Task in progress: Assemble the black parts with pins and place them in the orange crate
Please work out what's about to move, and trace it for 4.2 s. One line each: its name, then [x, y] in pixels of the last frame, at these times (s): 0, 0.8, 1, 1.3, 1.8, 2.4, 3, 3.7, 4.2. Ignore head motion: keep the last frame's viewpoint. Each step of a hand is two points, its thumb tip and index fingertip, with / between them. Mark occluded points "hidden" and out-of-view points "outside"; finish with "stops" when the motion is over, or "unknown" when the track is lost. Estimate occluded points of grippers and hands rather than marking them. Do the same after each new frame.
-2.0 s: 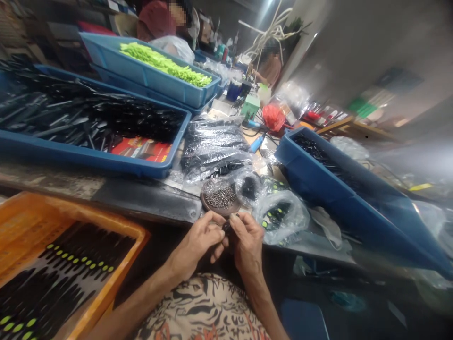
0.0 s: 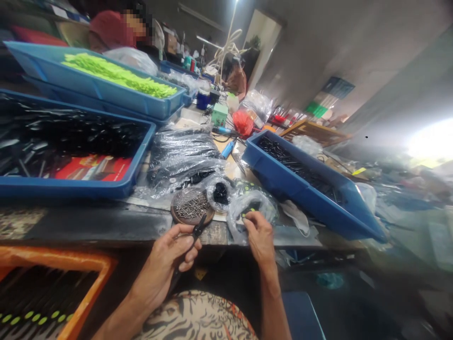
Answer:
black drawing compass body: [193, 236] [184, 245] [185, 245] [186, 244] [186, 242] [188, 239] [194, 233] stops
small black cap with green dot: [244, 216] [199, 237] [199, 237] [197, 236] [196, 236] [195, 237] [197, 239] hidden hidden
right hand: [248, 219]/[245, 220] [204, 234]/[200, 233] [206, 234]/[198, 232] [207, 237]/[193, 231] [204, 241]/[191, 231] [203, 243]/[190, 237] [202, 243]/[195, 238] [202, 233]/[202, 225] [201, 233]/[201, 226]

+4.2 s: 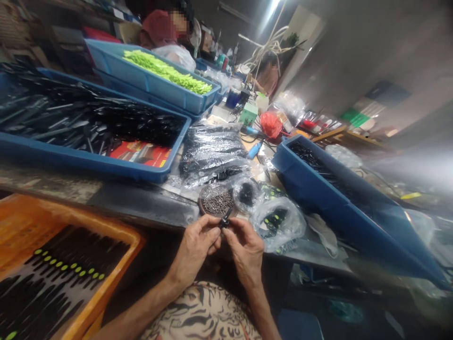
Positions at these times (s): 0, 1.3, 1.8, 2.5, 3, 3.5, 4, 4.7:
black drawing compass body: [221, 227] [220, 225] [221, 224] [215, 216] [206, 220] [206, 219] [210, 208] [207, 215]
left hand: [221, 228]/[224, 222] [220, 228]/[223, 223] [222, 226]/[224, 223] [220, 209]/[217, 210] [213, 207]/[211, 207] [211, 207]/[209, 207] [211, 210]/[213, 210] [210, 205]/[208, 206]
right hand: [228, 229]/[228, 222] [230, 227]/[224, 222] [230, 221]/[224, 231] [228, 194]/[222, 208] [223, 203]/[216, 195] [219, 207]/[213, 197] [217, 204]/[216, 206] [226, 199]/[219, 202]

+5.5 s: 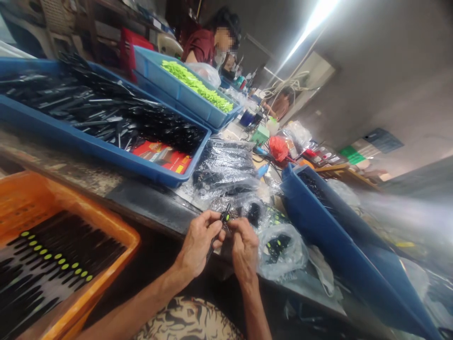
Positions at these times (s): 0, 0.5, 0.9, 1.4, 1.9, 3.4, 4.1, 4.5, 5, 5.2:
black drawing compass body: [219, 230] [224, 223] [227, 226] [226, 225] [231, 226] [227, 229] [230, 233] [229, 244] [233, 253] [229, 252]
small black cap with green dot: [227, 217] hidden hidden hidden hidden [231, 215] [231, 222] [230, 225] [234, 234] [232, 232]
left hand: [227, 221]/[225, 219] [225, 226]/[227, 224] [226, 229]/[231, 227] [226, 227]/[229, 225] [231, 231]/[232, 227] [232, 223]/[228, 219] [236, 246]/[230, 243] [236, 247]/[228, 248] [230, 257]/[234, 249] [228, 252]/[237, 245]
right hand: [239, 229]/[230, 229] [229, 223]/[229, 218] [235, 223]/[231, 230] [238, 221]/[233, 230] [235, 228]/[237, 222] [228, 244]/[233, 229] [231, 251]/[237, 234] [232, 256]/[237, 241] [243, 266]/[248, 253] [240, 265]/[244, 253]

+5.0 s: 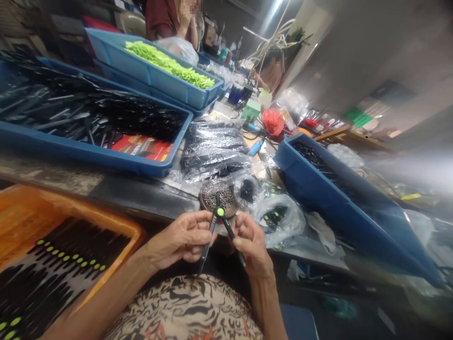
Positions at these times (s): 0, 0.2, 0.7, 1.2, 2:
black drawing compass body: [220, 230] [216, 229] [215, 234] [215, 237] [223, 228]
left hand: [215, 233]/[220, 226] [211, 228]/[224, 221] [215, 232]/[224, 224] [216, 235]/[224, 228] [222, 240]/[227, 236]
right hand: [232, 239]/[238, 227] [229, 239]/[234, 228] [221, 247]/[227, 235] [216, 248]/[224, 238] [227, 229]/[228, 218]

